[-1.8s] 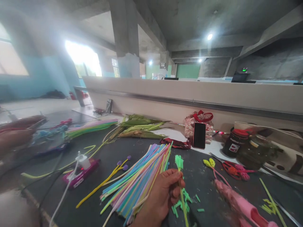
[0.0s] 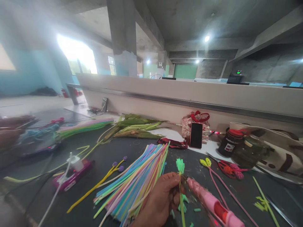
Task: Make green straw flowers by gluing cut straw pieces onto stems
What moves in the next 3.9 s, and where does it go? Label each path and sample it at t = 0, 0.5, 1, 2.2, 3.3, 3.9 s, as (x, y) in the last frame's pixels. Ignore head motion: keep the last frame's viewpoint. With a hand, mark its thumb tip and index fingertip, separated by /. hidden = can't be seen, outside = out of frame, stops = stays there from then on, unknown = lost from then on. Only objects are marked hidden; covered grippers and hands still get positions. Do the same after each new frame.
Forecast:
pink hot glue gun: hidden hidden outside (210, 221) stops
short green straw piece: hidden hidden hidden (194, 179) (187, 175) (185, 170)
left hand: (181, 177)/(182, 188) (176, 173)/(178, 176) (178, 175)/(178, 178) (181, 178)/(182, 184) (182, 180)/(184, 184) (182, 181)/(185, 186)

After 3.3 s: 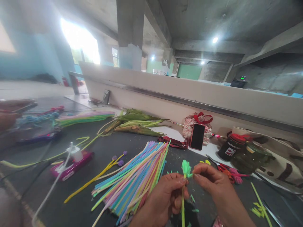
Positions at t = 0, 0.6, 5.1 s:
green straw flower on stem: (184, 179) (185, 179) (176, 176)
left hand: (185, 180)/(187, 185) (185, 181)/(188, 186) (180, 175)/(177, 177)

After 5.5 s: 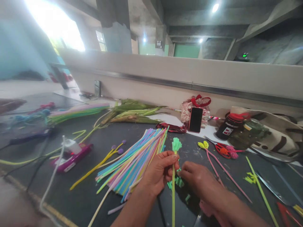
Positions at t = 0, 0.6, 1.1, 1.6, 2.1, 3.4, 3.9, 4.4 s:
green straw flower on stem: (175, 159) (177, 158) (178, 158) (179, 158) (180, 158) (176, 157) (169, 154) (183, 167)
short green straw piece: hidden (188, 162) (187, 155) (184, 155) (184, 152) hidden hidden hidden
left hand: (178, 157)/(175, 160) (179, 159)/(176, 161) (180, 160)/(177, 163) (182, 161)/(178, 164) (182, 161)/(179, 164) (175, 161)/(175, 166) (168, 156)/(171, 162) (183, 168)/(184, 175)
right hand: (188, 174)/(189, 178) (190, 165)/(185, 164) (191, 156)/(191, 155) (188, 156)/(188, 155) (187, 155)/(188, 158) unknown

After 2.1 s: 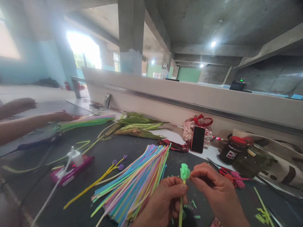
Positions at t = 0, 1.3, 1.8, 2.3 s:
green straw flower on stem: (184, 182) (180, 180) (174, 177) (187, 193)
left hand: (187, 185)/(183, 189) (179, 185)/(179, 191) (173, 179)/(175, 185) (187, 194)/(188, 203)

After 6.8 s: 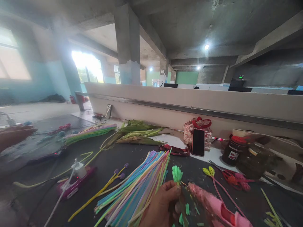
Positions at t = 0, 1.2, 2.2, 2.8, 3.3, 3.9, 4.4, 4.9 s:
short green straw piece: hidden hidden hidden (185, 204) (184, 195) (182, 182) (181, 180) (183, 178)
right hand: (190, 185)/(180, 181) outside (189, 207)/(189, 205) (195, 203)/(186, 201) (192, 199)/(193, 201) (186, 182)/(188, 184) stops

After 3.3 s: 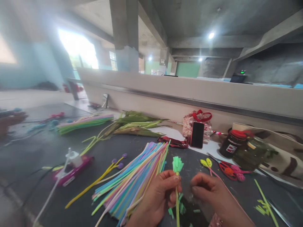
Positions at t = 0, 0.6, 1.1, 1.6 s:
short green straw piece: (183, 186) (183, 174) (182, 172) (183, 170)
right hand: (191, 190)/(191, 192) (188, 174)/(189, 177) (187, 172)/(188, 178) (186, 172)/(187, 176)

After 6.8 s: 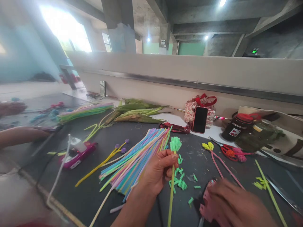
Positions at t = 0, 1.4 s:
green straw flower on stem: (174, 159) (180, 160)
pink hot glue gun: (208, 205) (210, 194)
left hand: (177, 157)/(173, 160) (183, 163)/(179, 165)
right hand: (206, 193)/(201, 195) (191, 155)/(190, 159)

